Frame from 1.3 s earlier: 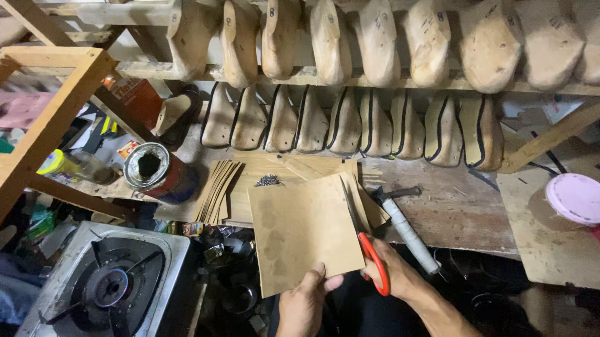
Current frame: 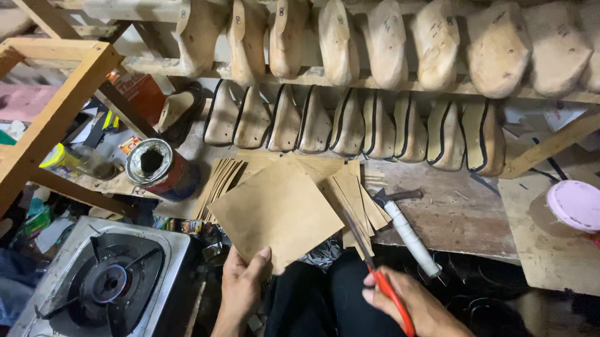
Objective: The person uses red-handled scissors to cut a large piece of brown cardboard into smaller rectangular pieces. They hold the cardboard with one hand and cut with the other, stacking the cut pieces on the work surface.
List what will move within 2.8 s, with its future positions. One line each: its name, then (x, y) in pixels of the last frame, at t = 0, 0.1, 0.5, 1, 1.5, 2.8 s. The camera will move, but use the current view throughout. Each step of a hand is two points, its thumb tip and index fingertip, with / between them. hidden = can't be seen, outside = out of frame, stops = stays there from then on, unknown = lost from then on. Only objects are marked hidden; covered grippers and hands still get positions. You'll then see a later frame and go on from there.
large brown cardboard sheet: (277, 213) (281, 214) (298, 215) (305, 226) (306, 230) (296, 206)
left hand: (268, 251)/(264, 237) (269, 251)/(267, 238) (283, 251)/(281, 240) (287, 258)/(286, 242) (291, 262)/(291, 246) (290, 237)/(287, 223)
right hand: (363, 290)/(367, 280) (362, 301)/(367, 290) (359, 297)/(363, 282) (359, 293)/(361, 285) (360, 289)/(364, 291) (355, 294)/(357, 280)

